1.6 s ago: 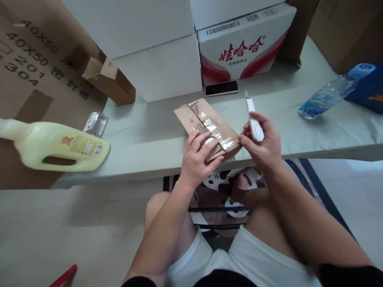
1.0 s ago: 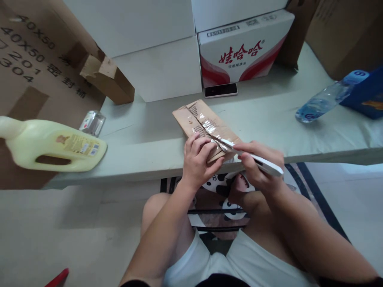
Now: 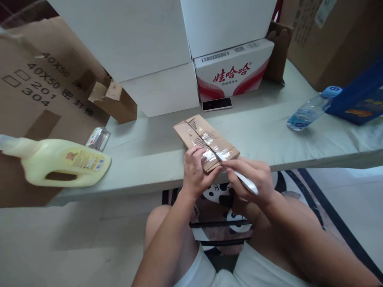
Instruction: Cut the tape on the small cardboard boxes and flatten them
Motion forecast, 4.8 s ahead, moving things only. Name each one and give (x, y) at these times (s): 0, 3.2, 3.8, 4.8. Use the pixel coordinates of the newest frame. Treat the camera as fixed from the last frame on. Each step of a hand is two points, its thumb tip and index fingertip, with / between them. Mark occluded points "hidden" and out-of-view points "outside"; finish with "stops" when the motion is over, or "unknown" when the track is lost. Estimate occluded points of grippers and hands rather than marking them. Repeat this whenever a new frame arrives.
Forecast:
small brown cardboard box: (206, 142) (201, 159) (206, 134) hidden
white utility knife: (241, 177) hidden hidden (227, 147)
left hand: (222, 168)/(207, 150) (159, 151)/(162, 155) (162, 137)/(173, 135) (157, 142)/(160, 143)
right hand: (228, 169)/(223, 168) (240, 142)/(240, 148) (237, 140)/(238, 140) unknown

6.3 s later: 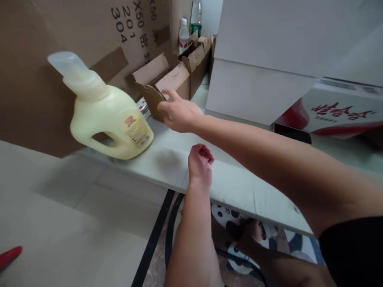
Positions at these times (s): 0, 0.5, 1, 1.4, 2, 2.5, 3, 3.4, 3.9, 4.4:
small brown cardboard box: (166, 88) (178, 103) (262, 172) (252, 177) (255, 179) (256, 161) (262, 172) (239, 181) (242, 181) (263, 188)
white utility knife: (346, 186) (346, 186) (346, 186) (346, 186) (346, 186) (346, 186) (346, 186) (346, 186) (316, 192) outside
left hand: (202, 145)/(202, 149) (176, 152)/(178, 157) (234, 152)/(251, 153) (278, 153)/(268, 151) (266, 157)/(273, 153) (260, 156)/(258, 170) (275, 159)/(259, 144) (272, 165)/(261, 153) (268, 164)/(258, 153) (283, 169)/(269, 157)
right hand: (168, 118)/(160, 114) (194, 112)/(191, 120) unknown

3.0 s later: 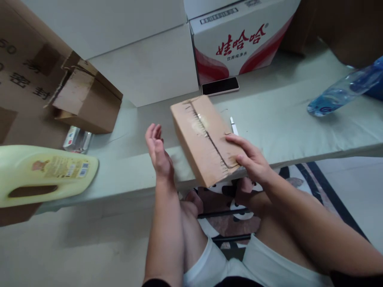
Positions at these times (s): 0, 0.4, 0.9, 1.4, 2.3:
small brown cardboard box: (206, 140) (196, 157) stops
white utility knife: (234, 127) (234, 127) (237, 138) (241, 141) (215, 172)
left hand: (160, 139)/(159, 128) (169, 143)/(161, 135) (170, 142)/(162, 136) (178, 141)/(172, 134) (179, 144)/(171, 136)
right hand: (234, 156)/(223, 141) (234, 150)/(219, 140) (239, 144)/(232, 135) (225, 209)/(229, 158) (210, 170)/(203, 168)

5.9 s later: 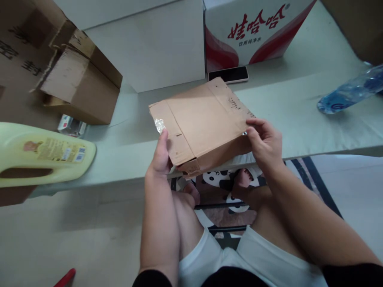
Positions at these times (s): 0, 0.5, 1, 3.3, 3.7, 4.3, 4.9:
small brown cardboard box: (202, 128) (205, 141) (204, 134) outside hidden hidden hidden
right hand: (245, 129)/(244, 123) (255, 128)/(254, 126) (255, 124)/(259, 113) outside (338, 22)/(353, 17) (233, 100)/(231, 98) (91, 123)/(77, 116)

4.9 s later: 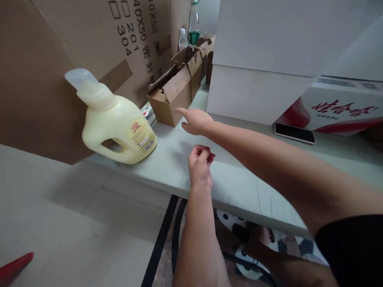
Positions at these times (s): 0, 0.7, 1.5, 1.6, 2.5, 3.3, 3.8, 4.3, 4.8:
small brown cardboard box: (171, 96) (243, 142) (280, 184) (275, 181) (296, 175) (271, 189) (277, 189) (289, 189) (288, 188)
white utility knife: (322, 186) (322, 186) (322, 186) (322, 186) hidden (308, 180) (373, 176) (342, 189) (330, 186)
left hand: (211, 151)/(204, 152) (192, 152)/(189, 150) (279, 163)/(286, 161) (275, 162)/(282, 160) (291, 191)/(272, 202) (277, 165)/(277, 155) (281, 165)/(284, 162) (295, 173)/(294, 162) (292, 173)/(293, 169)
right hand: (184, 123)/(174, 113) (279, 154)/(283, 134) (377, 214)/(343, 193) (370, 205)/(344, 182) outside/(364, 198) (319, 195)/(317, 181) (375, 196)/(372, 176) (371, 207)/(347, 190) (356, 208)/(333, 190)

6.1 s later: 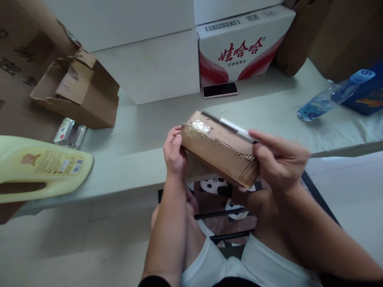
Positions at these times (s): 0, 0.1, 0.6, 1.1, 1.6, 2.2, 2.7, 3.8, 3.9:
small brown cardboard box: (220, 150) (221, 151) (190, 155) (194, 126) (206, 147) (205, 128) (184, 130) (187, 131) (189, 132)
white utility knife: (233, 128) (254, 113) (239, 123) (244, 127) stops
left hand: (178, 135)/(183, 135) (179, 135)/(181, 136) (145, 142)/(157, 138) (135, 139)/(148, 138) (139, 137)/(158, 137) (173, 138)/(170, 140) (147, 135)/(142, 139) (147, 137)/(155, 132) (150, 138)/(158, 134)
right hand: (257, 143)/(247, 131) (270, 136)/(264, 116) (241, 137)/(239, 129) (237, 158)/(223, 136) (240, 157)/(236, 132) (229, 149)/(235, 139) (225, 99)/(222, 89) (219, 157)/(215, 136) (218, 157)/(217, 137)

